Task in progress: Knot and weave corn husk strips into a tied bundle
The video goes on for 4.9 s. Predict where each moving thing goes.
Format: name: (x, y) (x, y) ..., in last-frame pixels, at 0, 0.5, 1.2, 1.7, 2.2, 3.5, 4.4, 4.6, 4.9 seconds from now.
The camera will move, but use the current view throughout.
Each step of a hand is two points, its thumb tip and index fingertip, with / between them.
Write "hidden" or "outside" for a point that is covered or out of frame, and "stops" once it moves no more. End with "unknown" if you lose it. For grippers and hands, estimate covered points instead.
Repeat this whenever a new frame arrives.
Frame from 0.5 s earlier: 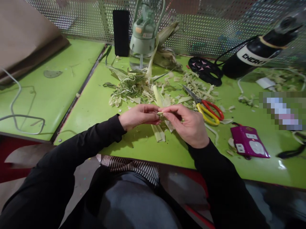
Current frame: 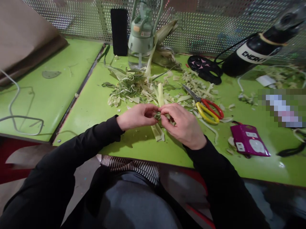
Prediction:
knotted corn husk strip bundle: (159, 114) (158, 113) (161, 115) (162, 112) (168, 111) (162, 112) (163, 113) (163, 110) (162, 107)
left hand: (156, 121)/(164, 115) (157, 118)/(160, 111) (160, 118)/(163, 116) (162, 119)/(164, 116) (161, 117)/(167, 111) (159, 118)/(155, 112) (154, 124)/(158, 118) unknown
right hand: (163, 115)/(159, 117) (162, 114)/(159, 114) (164, 116)/(164, 115) (165, 113)/(161, 113) (174, 104)/(175, 101) (161, 115)/(168, 109) (165, 114)/(172, 102) (160, 117)/(162, 102) (167, 109)/(166, 105)

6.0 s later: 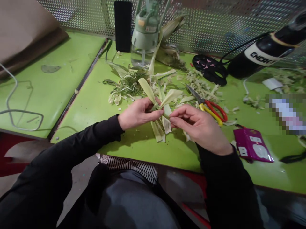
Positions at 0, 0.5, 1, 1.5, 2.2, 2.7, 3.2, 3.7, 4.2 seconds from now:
knotted corn husk strip bundle: (160, 107) (164, 113) (163, 122) (162, 128) (163, 112) (162, 106) (162, 108) (164, 109) (166, 112)
left hand: (164, 112)/(161, 111) (168, 114)/(165, 123) (165, 121)/(167, 131) (167, 125)/(172, 139) (165, 108)/(165, 119) (157, 108)/(165, 111) (159, 110)/(158, 112) (161, 110)/(162, 111) (163, 114)/(161, 117)
right hand: (167, 119)/(170, 119) (168, 112)/(166, 113) (167, 105)/(167, 98) (149, 108)/(154, 116) (165, 109)/(168, 111) (168, 107)/(172, 104) (164, 114)/(165, 109) (165, 119)/(161, 113) (164, 127)/(158, 123)

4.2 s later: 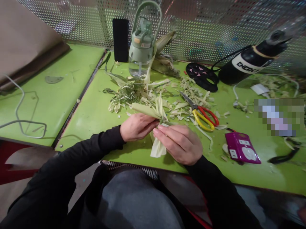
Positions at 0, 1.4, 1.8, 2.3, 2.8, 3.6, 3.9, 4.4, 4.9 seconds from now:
knotted corn husk strip bundle: (160, 120) (159, 118) (159, 121) (160, 125) (159, 125) (158, 127) (159, 129) (164, 127) (164, 127)
left hand: (158, 122)/(156, 124) (164, 124)/(162, 122) (162, 128)/(164, 126) (165, 130)/(158, 130) (166, 131)/(160, 130) (163, 126)/(160, 128) (162, 130)/(161, 130) (166, 133)/(165, 130) (164, 131)/(161, 125)
right hand: (159, 134)/(153, 131) (163, 125)/(164, 132) (163, 127)/(166, 135) (168, 129)/(173, 141) (171, 127)/(172, 137) (166, 119)/(163, 124) (169, 118)/(166, 121) (189, 103)/(180, 120) (169, 113)/(168, 117)

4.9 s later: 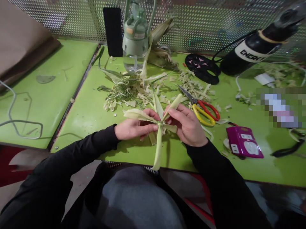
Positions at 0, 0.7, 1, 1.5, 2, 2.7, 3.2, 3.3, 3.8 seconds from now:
knotted corn husk strip bundle: (161, 124) (163, 137) (159, 117) (156, 111) (157, 116) (157, 118) (159, 115) (159, 116) (157, 119)
left hand: (161, 129)/(158, 122) (160, 142)/(159, 146) (155, 121)/(154, 122) (154, 116)/(153, 115) (150, 120)/(155, 117) (154, 121)/(153, 124) (152, 112)/(157, 113) (152, 112)/(157, 113) (157, 124)/(155, 116)
right hand: (166, 109)/(165, 114) (158, 117)/(164, 128) (173, 103)/(170, 107) (158, 117)/(156, 115) (158, 121)/(159, 129) (155, 126)/(157, 136) (163, 118)/(163, 119) (163, 118)/(163, 119) (160, 120)/(161, 121)

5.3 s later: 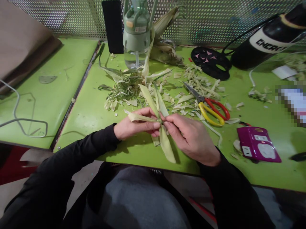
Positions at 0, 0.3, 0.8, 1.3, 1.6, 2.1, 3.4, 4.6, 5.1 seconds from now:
knotted corn husk strip bundle: (161, 122) (160, 129) (159, 136) (160, 122) (161, 120) (161, 116) (162, 126) (161, 118) (163, 131)
left hand: (163, 124)/(161, 119) (162, 130)/(162, 132) (159, 137)/(163, 139) (160, 129)/(155, 121) (163, 126)/(157, 119) (164, 125)/(157, 118) (161, 132)/(161, 128) (159, 120)/(164, 123) (160, 131)/(167, 138)
right hand: (165, 123)/(164, 127) (167, 129)/(164, 134) (167, 135)/(166, 139) (166, 123)/(163, 122) (162, 126)/(163, 120) (163, 119)/(160, 120) (164, 131)/(165, 130) (172, 119)/(169, 110) (166, 125)/(165, 125)

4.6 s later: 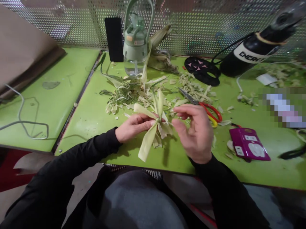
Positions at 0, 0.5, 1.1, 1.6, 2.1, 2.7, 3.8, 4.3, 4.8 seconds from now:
knotted corn husk strip bundle: (159, 120) (161, 131) (159, 134) (158, 122) (158, 121) (157, 118) (156, 117) (158, 124) (160, 129)
left hand: (156, 122)/(161, 125) (158, 131)/(165, 137) (160, 132)/(160, 144) (159, 124)/(157, 121) (160, 122)/(156, 120) (158, 123)/(154, 119) (153, 120)/(153, 120) (154, 120)/(154, 125) (156, 128)/(159, 125)
right hand: (168, 120)/(166, 112) (163, 126)/(163, 126) (162, 129)/(159, 125) (159, 123)/(161, 127) (157, 123)/(161, 131) (160, 119)/(156, 114) (174, 110)/(166, 110) (160, 128)/(157, 118) (162, 128)/(158, 121)

